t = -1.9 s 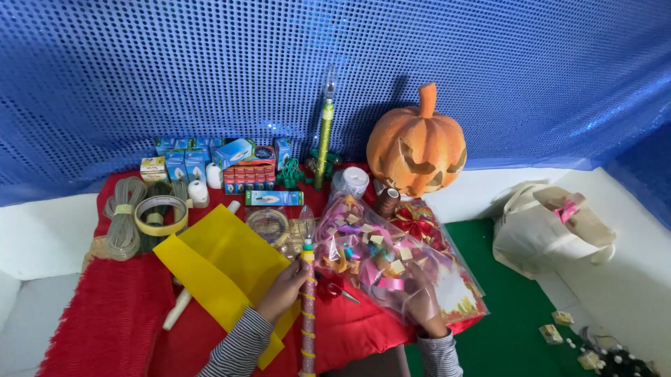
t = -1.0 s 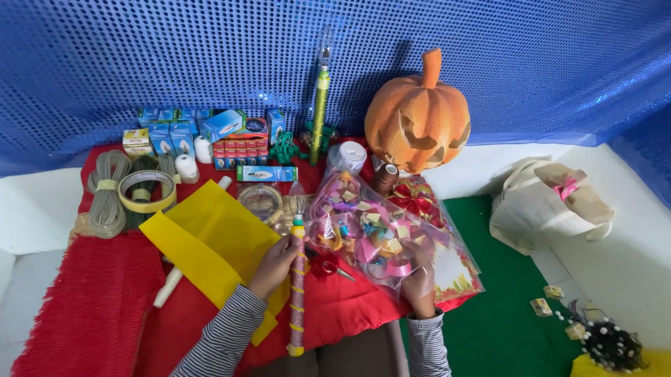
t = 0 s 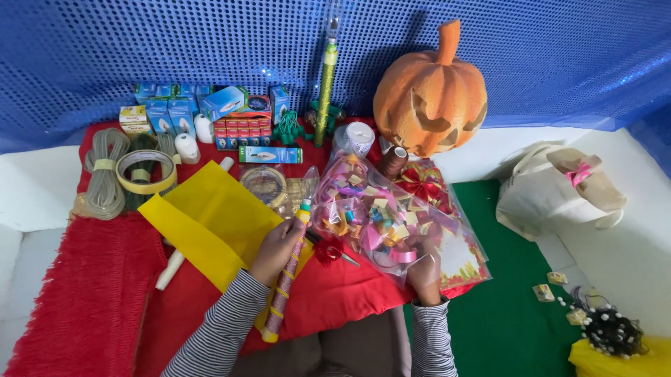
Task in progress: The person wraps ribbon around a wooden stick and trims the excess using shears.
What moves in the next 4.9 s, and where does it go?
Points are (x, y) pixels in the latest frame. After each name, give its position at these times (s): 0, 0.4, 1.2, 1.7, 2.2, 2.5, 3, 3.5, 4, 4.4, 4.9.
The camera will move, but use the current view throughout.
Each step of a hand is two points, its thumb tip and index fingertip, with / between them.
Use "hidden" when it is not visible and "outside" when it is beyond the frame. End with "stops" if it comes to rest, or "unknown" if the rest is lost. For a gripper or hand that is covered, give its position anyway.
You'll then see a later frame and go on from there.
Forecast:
right hand: (399, 242)/(409, 244) (395, 253)/(413, 252) (390, 248)/(397, 253) (393, 251)/(397, 259) (396, 252)/(397, 258) (391, 247)/(394, 256) (397, 257)/(398, 249) (401, 256)/(401, 242) (399, 248)/(402, 242) (391, 250)/(403, 249) (396, 252)/(415, 258)

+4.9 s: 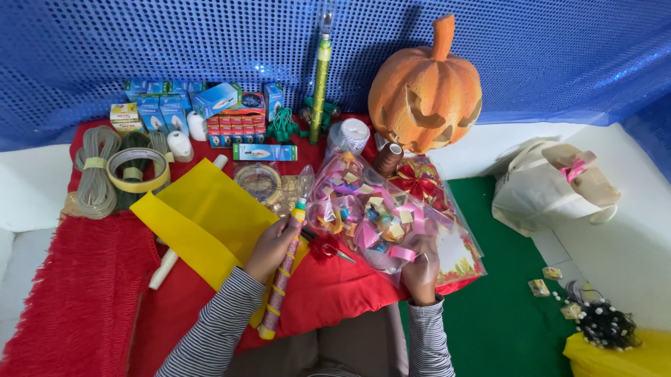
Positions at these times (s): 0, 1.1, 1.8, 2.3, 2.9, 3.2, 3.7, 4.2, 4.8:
pink ribbon roll: (402, 252) (424, 261) (420, 267) (431, 278) (430, 276) (428, 277) (432, 279) (434, 276) (428, 273)
left hand: (302, 222)/(302, 222) (298, 219)/(297, 219) (289, 219)/(293, 218) (287, 214)/(302, 219) (296, 218)/(299, 231) stops
right hand: (393, 249)/(412, 255) (430, 238)/(437, 246) (423, 240)/(434, 238) (417, 258)/(424, 236) (441, 274)/(438, 250) (444, 279)/(438, 249) (447, 283)/(444, 254) (439, 259)/(449, 259) (440, 274)/(448, 282)

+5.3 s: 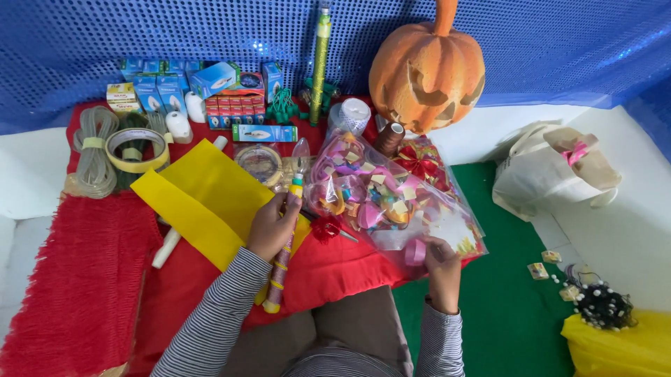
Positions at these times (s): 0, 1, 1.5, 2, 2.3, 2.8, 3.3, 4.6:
right hand: (426, 245)/(423, 239) (427, 251)/(416, 238) (424, 244)/(426, 256) (422, 239)/(421, 257) (425, 241)/(422, 257) (419, 241)/(414, 253) (433, 238)/(419, 246) (430, 258)/(437, 252)

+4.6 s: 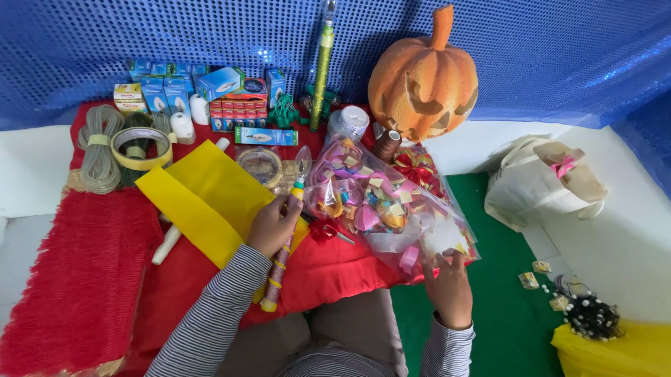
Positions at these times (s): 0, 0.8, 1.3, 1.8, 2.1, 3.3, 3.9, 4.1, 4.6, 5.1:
left hand: (301, 202)/(298, 206) (302, 202)/(298, 205) (301, 203)/(298, 207) (301, 202)/(298, 207) (298, 202)/(295, 209) (299, 203)/(297, 208) (299, 203)/(297, 212) (300, 203)/(297, 214) (304, 206)/(300, 209) (310, 212)/(304, 215)
right hand: (425, 262)/(431, 257) (421, 268)/(425, 265) (420, 264)/(426, 262) (422, 262)/(427, 262) (423, 264)/(427, 264) (427, 267)/(425, 262) (425, 268)/(426, 263) (426, 268)/(426, 263) (421, 244)/(423, 238) (400, 229)/(402, 216)

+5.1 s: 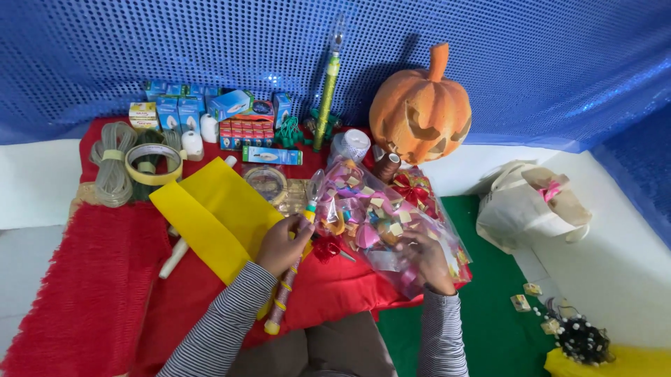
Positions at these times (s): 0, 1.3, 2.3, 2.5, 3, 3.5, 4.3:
ribbon-wrapped candle stick with bulb: (292, 266) (305, 272) stops
right hand: (400, 246)/(402, 233) (374, 232)/(375, 245) (382, 226)/(382, 226) (381, 224)/(386, 229) (388, 220)/(404, 225) (388, 228)/(394, 210) (365, 227)/(349, 197)

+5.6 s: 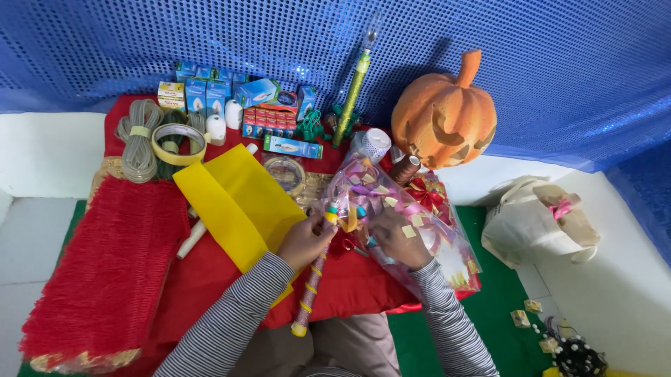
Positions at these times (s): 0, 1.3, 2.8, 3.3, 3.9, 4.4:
clear plastic bag of ribbons: (385, 220) (393, 223) (394, 224) (397, 225) stops
orange ribbon roll: hidden (394, 228) (492, 263) (511, 290) (479, 275) (501, 299)
right hand: (370, 229)/(367, 227) (421, 223)/(417, 217) (513, 271)/(502, 276) (528, 303)/(522, 309) (485, 285)/(487, 282) (518, 312)/(513, 310)

